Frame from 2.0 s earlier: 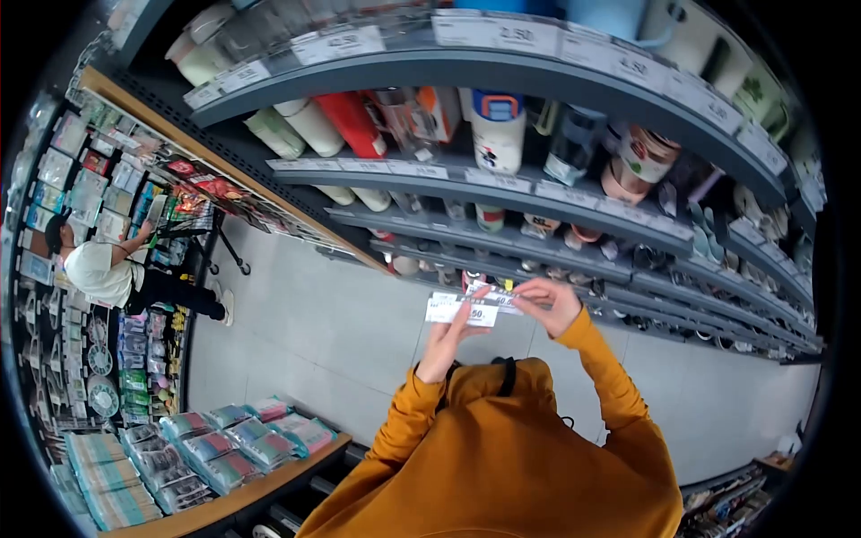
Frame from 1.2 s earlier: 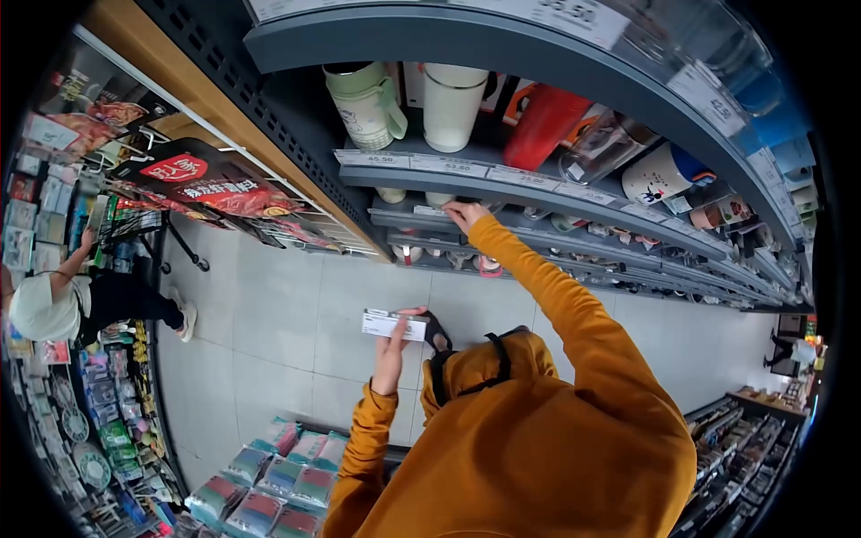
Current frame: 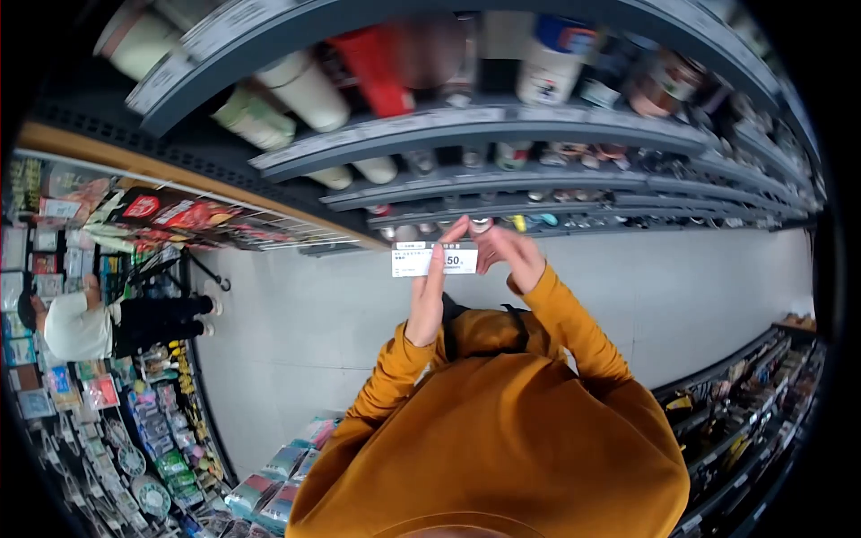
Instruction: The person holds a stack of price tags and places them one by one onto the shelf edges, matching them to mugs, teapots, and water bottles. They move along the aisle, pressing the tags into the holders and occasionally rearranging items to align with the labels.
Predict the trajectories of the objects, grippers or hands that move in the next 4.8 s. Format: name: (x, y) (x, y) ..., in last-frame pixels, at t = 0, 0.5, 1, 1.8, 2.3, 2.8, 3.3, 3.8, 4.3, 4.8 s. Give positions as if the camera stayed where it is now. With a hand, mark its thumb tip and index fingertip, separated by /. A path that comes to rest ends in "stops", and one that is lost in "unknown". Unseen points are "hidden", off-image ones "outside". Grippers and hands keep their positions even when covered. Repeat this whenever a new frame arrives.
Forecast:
white price tag marked 6.50: (435, 258) (677, 309) (720, 328) (761, 180) (749, 167) stops
left hand: (437, 247)/(466, 230) (685, 301)/(683, 296) (729, 325)/(727, 322) (746, 237)/(749, 227) (761, 275)/(763, 264) (767, 278)/(765, 270) (762, 265)/(760, 261) (747, 246)/(745, 243) (762, 255)/(762, 250) (777, 260)/(779, 265)
right hand: (484, 241)/(476, 248) (704, 332)/(697, 335) (732, 341)/(735, 333) (774, 190)/(774, 186) (766, 173)/(761, 167) (761, 170)/(755, 165) (761, 170)/(756, 164) (759, 172)/(758, 168) (776, 203)/(778, 195) (777, 267)/(776, 272)

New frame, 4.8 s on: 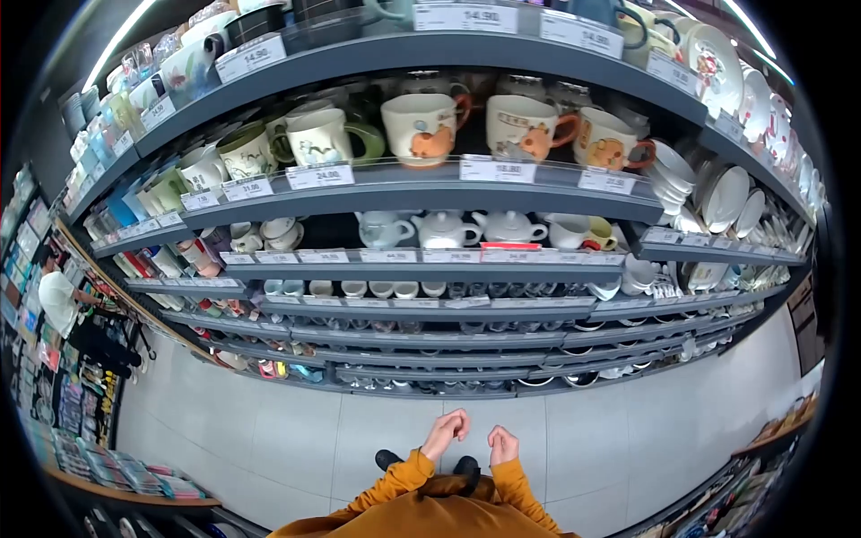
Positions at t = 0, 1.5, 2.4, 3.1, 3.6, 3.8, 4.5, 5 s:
left hand: (460, 420)/(462, 428) (372, 451)/(360, 474) (240, 496)/(246, 502) (200, 420)/(199, 393) (188, 376)/(203, 370) (180, 377)/(199, 375) (168, 383)/(184, 386) (170, 392)/(186, 394)
right hand: (497, 432)/(490, 441) (421, 423)/(430, 443) (258, 464)/(268, 489) (218, 398)/(221, 397) (188, 373)/(198, 369) (190, 373)/(202, 366) (167, 387)/(179, 387) (172, 396)/(184, 395)

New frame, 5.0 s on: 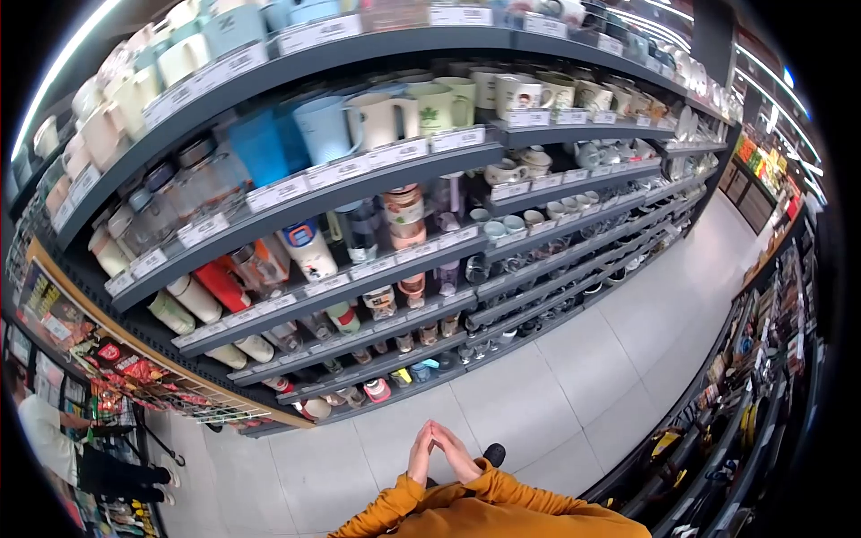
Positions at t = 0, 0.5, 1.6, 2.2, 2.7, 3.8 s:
left hand: (426, 429)/(431, 421) (533, 400)/(530, 392) (466, 425)/(460, 415) (410, 473)/(404, 457) (422, 466)/(417, 456) (516, 432)/(510, 431)
right hand: (437, 430)/(431, 423) (541, 407)/(535, 392) (471, 423)/(463, 415) (429, 466)/(434, 451) (486, 474)/(494, 470) (591, 438)/(585, 424)

